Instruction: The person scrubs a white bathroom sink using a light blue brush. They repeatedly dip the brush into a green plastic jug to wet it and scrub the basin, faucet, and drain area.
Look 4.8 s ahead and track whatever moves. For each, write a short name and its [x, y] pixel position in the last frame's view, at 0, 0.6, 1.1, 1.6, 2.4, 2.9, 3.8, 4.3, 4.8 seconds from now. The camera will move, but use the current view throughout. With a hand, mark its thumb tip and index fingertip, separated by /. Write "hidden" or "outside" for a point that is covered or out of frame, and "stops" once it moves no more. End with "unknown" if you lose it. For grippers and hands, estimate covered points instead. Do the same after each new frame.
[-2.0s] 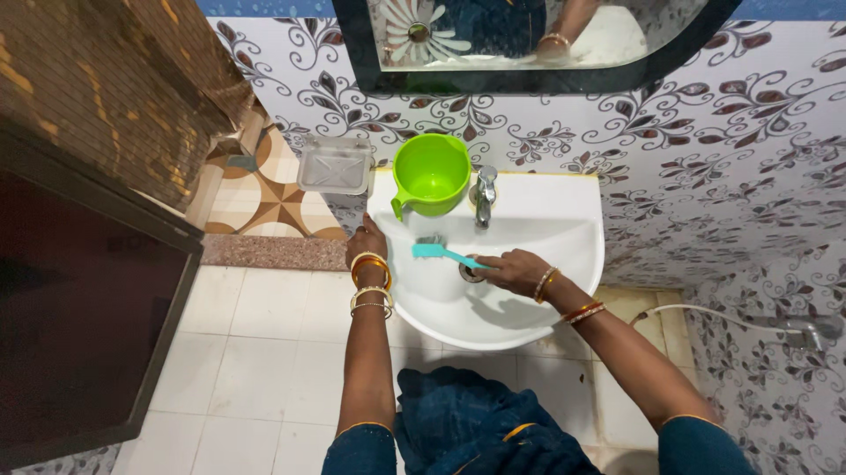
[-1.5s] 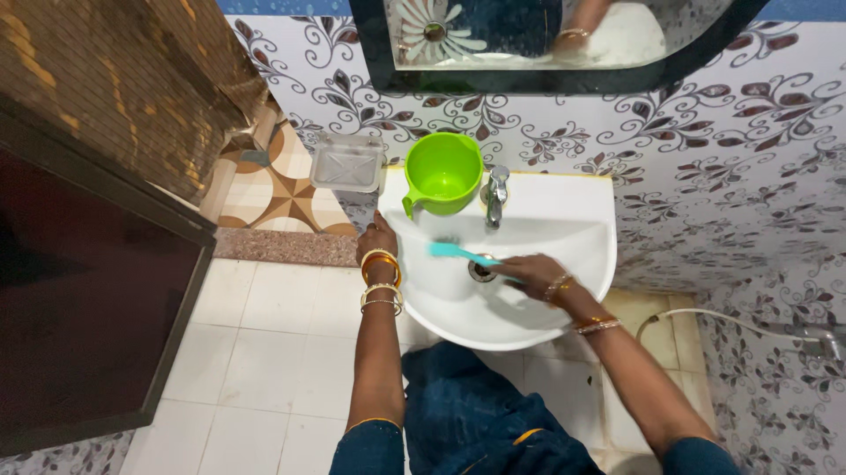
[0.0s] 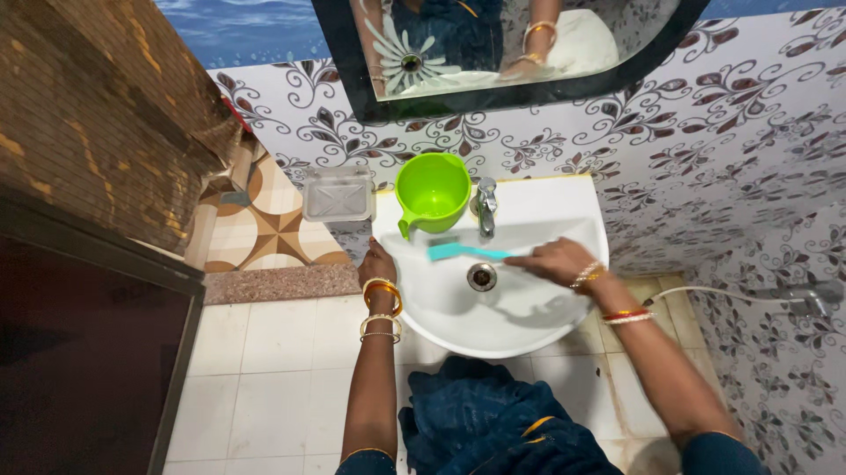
light blue scrub brush: [476, 252] [456, 259] [550, 250] [541, 250] [542, 257] [456, 285] [482, 291] [489, 276] [498, 320]
left hand: [373, 238]/[380, 250] [372, 237]/[379, 250] [372, 237]/[381, 251] [371, 238]/[379, 252] [372, 239]/[380, 252] [379, 242]/[363, 253] [473, 307]/[481, 293] [482, 292]/[481, 291] [494, 331]/[482, 326]
right hand: [538, 267]/[507, 259] [512, 275]/[487, 267] [615, 271]/[576, 259] [606, 267]/[572, 256] [585, 273]/[563, 258] [459, 316]/[465, 299] [570, 259]/[579, 240] [604, 236]/[611, 217] [603, 234]/[604, 218]

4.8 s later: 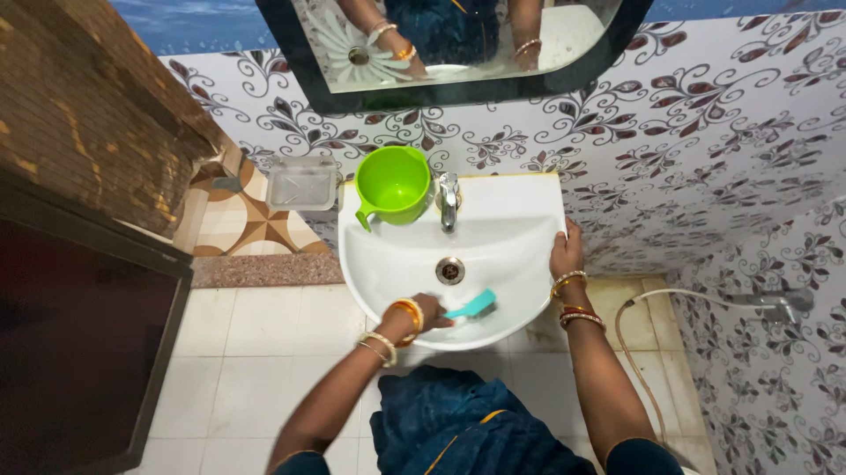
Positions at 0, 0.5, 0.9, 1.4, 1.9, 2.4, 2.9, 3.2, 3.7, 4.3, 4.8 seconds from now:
light blue scrub brush: [456, 313] [413, 309] [470, 314] [463, 320] [427, 302] [405, 290] [399, 289] [497, 303] [444, 314] [374, 274] [368, 261]
left hand: [451, 323]/[441, 319] [411, 315]/[405, 304] [448, 325]/[446, 317] [443, 332]/[443, 326] [415, 319]/[415, 309] [396, 306]/[397, 298] [380, 309]/[385, 302] [484, 316]/[475, 314] [432, 316]/[424, 312] [359, 288]/[360, 279] [351, 276]/[358, 255]

